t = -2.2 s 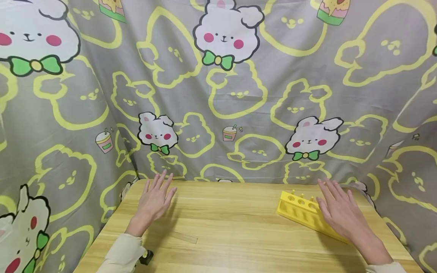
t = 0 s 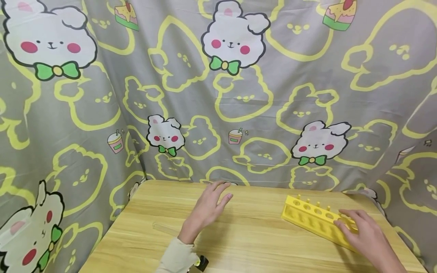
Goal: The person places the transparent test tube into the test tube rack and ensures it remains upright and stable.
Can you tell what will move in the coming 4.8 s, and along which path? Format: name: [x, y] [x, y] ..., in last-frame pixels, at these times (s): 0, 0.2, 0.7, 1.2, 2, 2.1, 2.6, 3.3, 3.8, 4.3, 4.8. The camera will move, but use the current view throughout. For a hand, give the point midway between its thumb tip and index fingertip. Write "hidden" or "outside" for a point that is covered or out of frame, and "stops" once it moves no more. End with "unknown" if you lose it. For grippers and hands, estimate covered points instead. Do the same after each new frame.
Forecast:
left hand: [232, 191] [237, 192] [251, 194] [263, 195] [281, 199] [285, 199] [291, 201] [302, 206] [304, 206] stops

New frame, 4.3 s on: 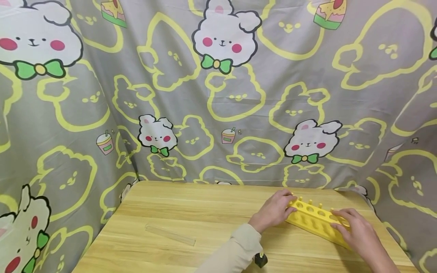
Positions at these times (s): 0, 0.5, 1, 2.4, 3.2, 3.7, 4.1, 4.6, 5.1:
yellow test tube rack: [313, 218] [313, 219] [312, 217] [299, 213] [287, 212] [277, 211] [272, 211] [263, 211] [258, 210]
left hand: [299, 206] [299, 206] [298, 205] [283, 203] [271, 202] [262, 203] [256, 203] [247, 204] [243, 204]
right hand: [335, 222] [334, 222] [333, 221] [316, 215] [302, 212] [292, 210] [286, 210] [277, 209] [272, 208]

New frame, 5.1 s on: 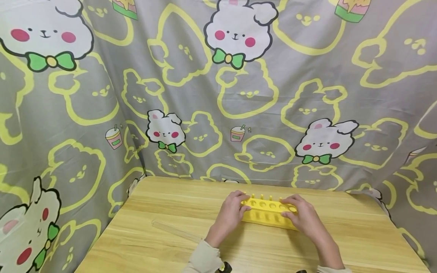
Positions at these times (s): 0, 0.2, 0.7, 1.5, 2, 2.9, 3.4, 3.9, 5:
yellow test tube rack: [267, 211] [266, 211] [262, 211] [256, 211] [253, 210] stops
left hand: [251, 204] [250, 204] [245, 204] [239, 205] [237, 205] [236, 205] [235, 204] [235, 205] [210, 213]
right hand: [282, 209] [281, 209] [276, 209] [270, 210] stops

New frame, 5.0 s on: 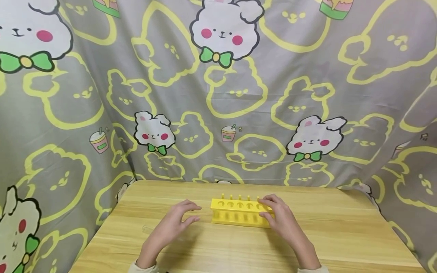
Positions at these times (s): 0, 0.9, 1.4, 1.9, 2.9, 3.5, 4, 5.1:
transparent test tube: [167, 237] [167, 237] [167, 237] [169, 236] [170, 237] [170, 231] [171, 223] [177, 211]
left hand: [202, 216] [185, 234] [180, 242] [176, 245] [176, 243] [180, 233] [183, 221] [180, 202]

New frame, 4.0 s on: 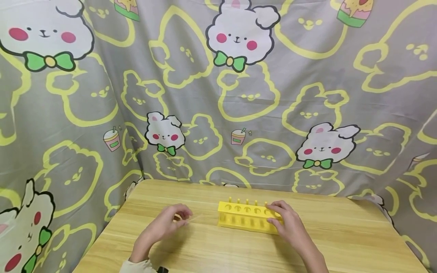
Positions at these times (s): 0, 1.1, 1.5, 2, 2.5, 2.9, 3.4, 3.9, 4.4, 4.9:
transparent test tube: [179, 224] [186, 211] [189, 205] [195, 197] [201, 190] [204, 187] [206, 186] [208, 187] [212, 187] [218, 187]
left hand: [190, 222] [189, 203] [191, 198] [196, 190] [203, 184] [205, 181] [208, 180] [210, 181] [215, 181] [220, 182]

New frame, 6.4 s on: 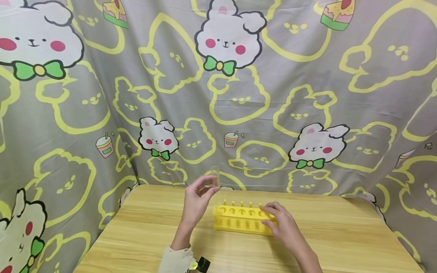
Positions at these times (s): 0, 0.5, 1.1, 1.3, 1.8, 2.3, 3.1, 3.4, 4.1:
transparent test tube: [216, 190] [220, 189] [225, 189] [226, 190] [229, 190] [232, 191] [237, 191] stops
left hand: [218, 185] [222, 184] [226, 185] [228, 185] [231, 185] [234, 185] [240, 186] stops

